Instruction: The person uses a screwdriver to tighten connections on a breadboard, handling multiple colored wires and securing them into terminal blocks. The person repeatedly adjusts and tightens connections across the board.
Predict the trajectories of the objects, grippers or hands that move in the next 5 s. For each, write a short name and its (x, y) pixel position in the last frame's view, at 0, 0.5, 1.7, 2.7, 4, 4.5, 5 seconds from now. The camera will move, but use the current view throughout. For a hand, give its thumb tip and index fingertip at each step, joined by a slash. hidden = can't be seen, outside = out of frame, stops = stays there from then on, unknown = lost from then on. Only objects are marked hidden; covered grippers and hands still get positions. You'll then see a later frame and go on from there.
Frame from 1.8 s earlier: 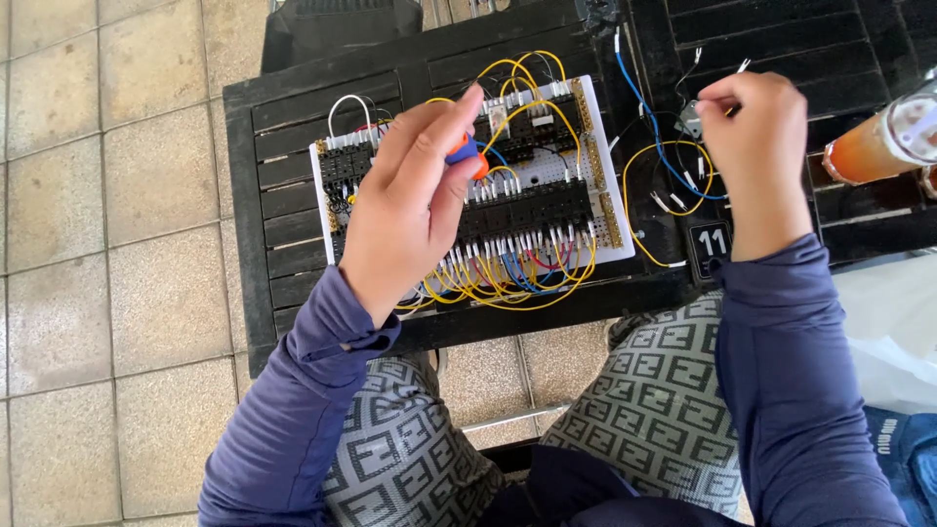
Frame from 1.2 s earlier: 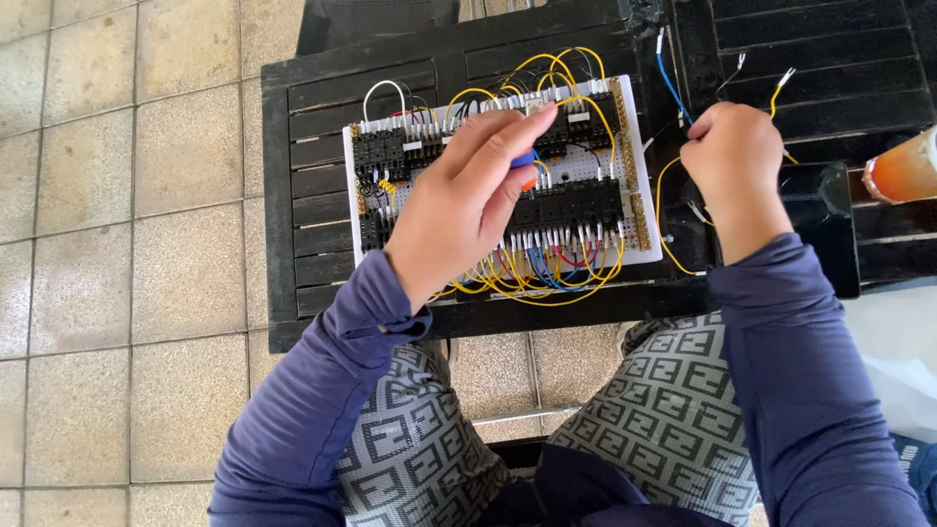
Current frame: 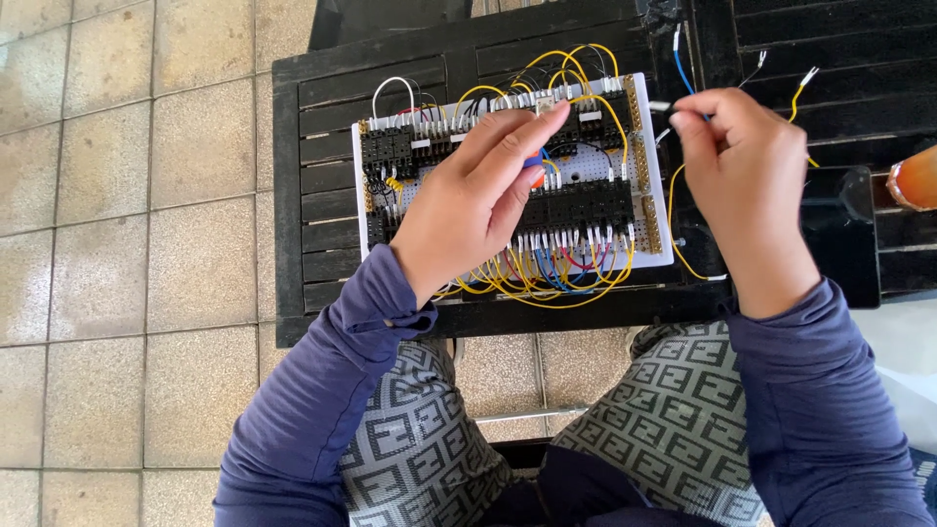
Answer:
blue and orange screwdriver: (534, 167) hidden (524, 164) (510, 189) (512, 164) (510, 168) (509, 172)
short black wire with white ends: (678, 108) (595, 170) (564, 146) (558, 174) (571, 150) (576, 132) (568, 127)
left hand: (532, 169)/(557, 112) (591, 169)/(547, 152) (563, 162)/(539, 110) (549, 203)/(549, 197) (534, 173)/(537, 176) (533, 182)/(536, 186) (523, 183)/(524, 168)
right hand: (683, 114)/(681, 111) (577, 168)/(562, 168) (567, 133)/(565, 134) (572, 161)/(560, 176) (569, 166)/(564, 149) (559, 172)/(555, 161) (544, 167)/(542, 164)

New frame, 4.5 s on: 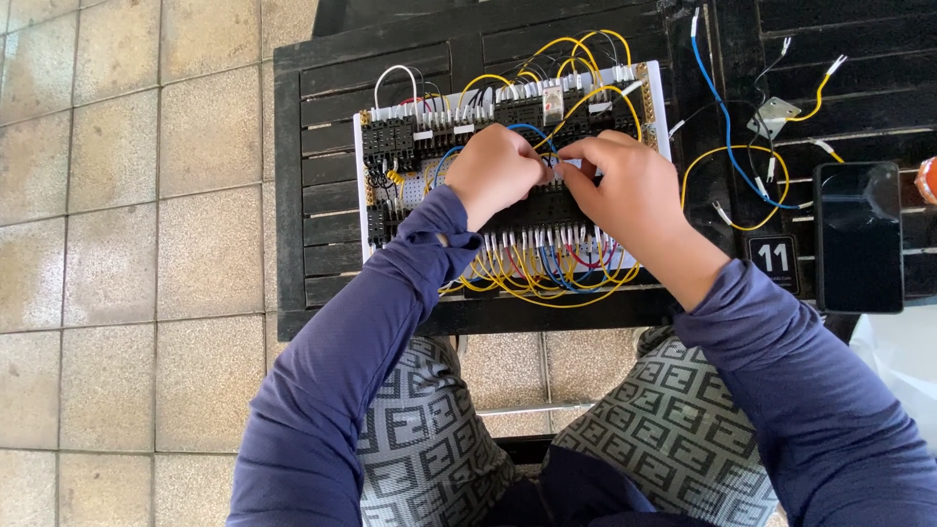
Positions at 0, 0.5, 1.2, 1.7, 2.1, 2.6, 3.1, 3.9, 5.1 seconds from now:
blue and orange screwdriver: (516, 161) (515, 165) (518, 130) (553, 145) (549, 148) (555, 174) (554, 149) (553, 155) (553, 144)
short black wire with white ends: (586, 123) (575, 117) (577, 117) (596, 104) (590, 107) (583, 112) (585, 111) (595, 106) (601, 110)
left hand: (539, 175)/(543, 180) (529, 177)/(530, 161) (535, 130)/(535, 90) (561, 152)/(580, 96) (537, 140)/(577, 96) (584, 191)/(591, 150) (577, 167)/(594, 159) (533, 152)/(578, 105) (554, 157)/(587, 103)
right hand: (567, 165)/(564, 154) (552, 159)/(550, 157) (548, 162)/(551, 169) (554, 167)/(585, 172) (552, 165)/(574, 176) (555, 165)/(570, 174) (566, 161)/(596, 164) (550, 168)/(579, 174) (620, 100)/(621, 92)

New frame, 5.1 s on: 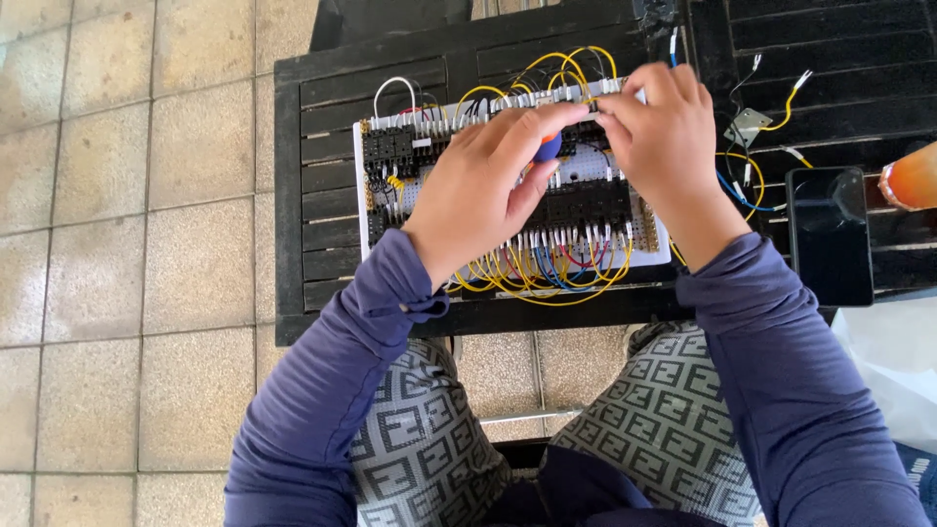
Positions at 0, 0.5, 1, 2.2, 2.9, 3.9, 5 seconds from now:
blue and orange screwdriver: (546, 146) (532, 134) (586, 162) (586, 168) hidden (565, 168) (561, 131)
short black wire with white ends: (589, 117) (590, 142) (613, 153) hidden hidden hidden (581, 160)
left hand: (547, 160)/(577, 109) (527, 141)/(540, 114) (580, 184)/(582, 171) (590, 170)/(604, 143) (604, 174)/(642, 91) (600, 154)/(588, 123) (576, 140)/(586, 93)
right hand: (605, 111)/(606, 104) (639, 119)/(638, 123) (614, 163)/(622, 150) (585, 168)/(620, 160) (581, 144)/(603, 158) (584, 167)/(589, 182) (588, 176)/(596, 179)

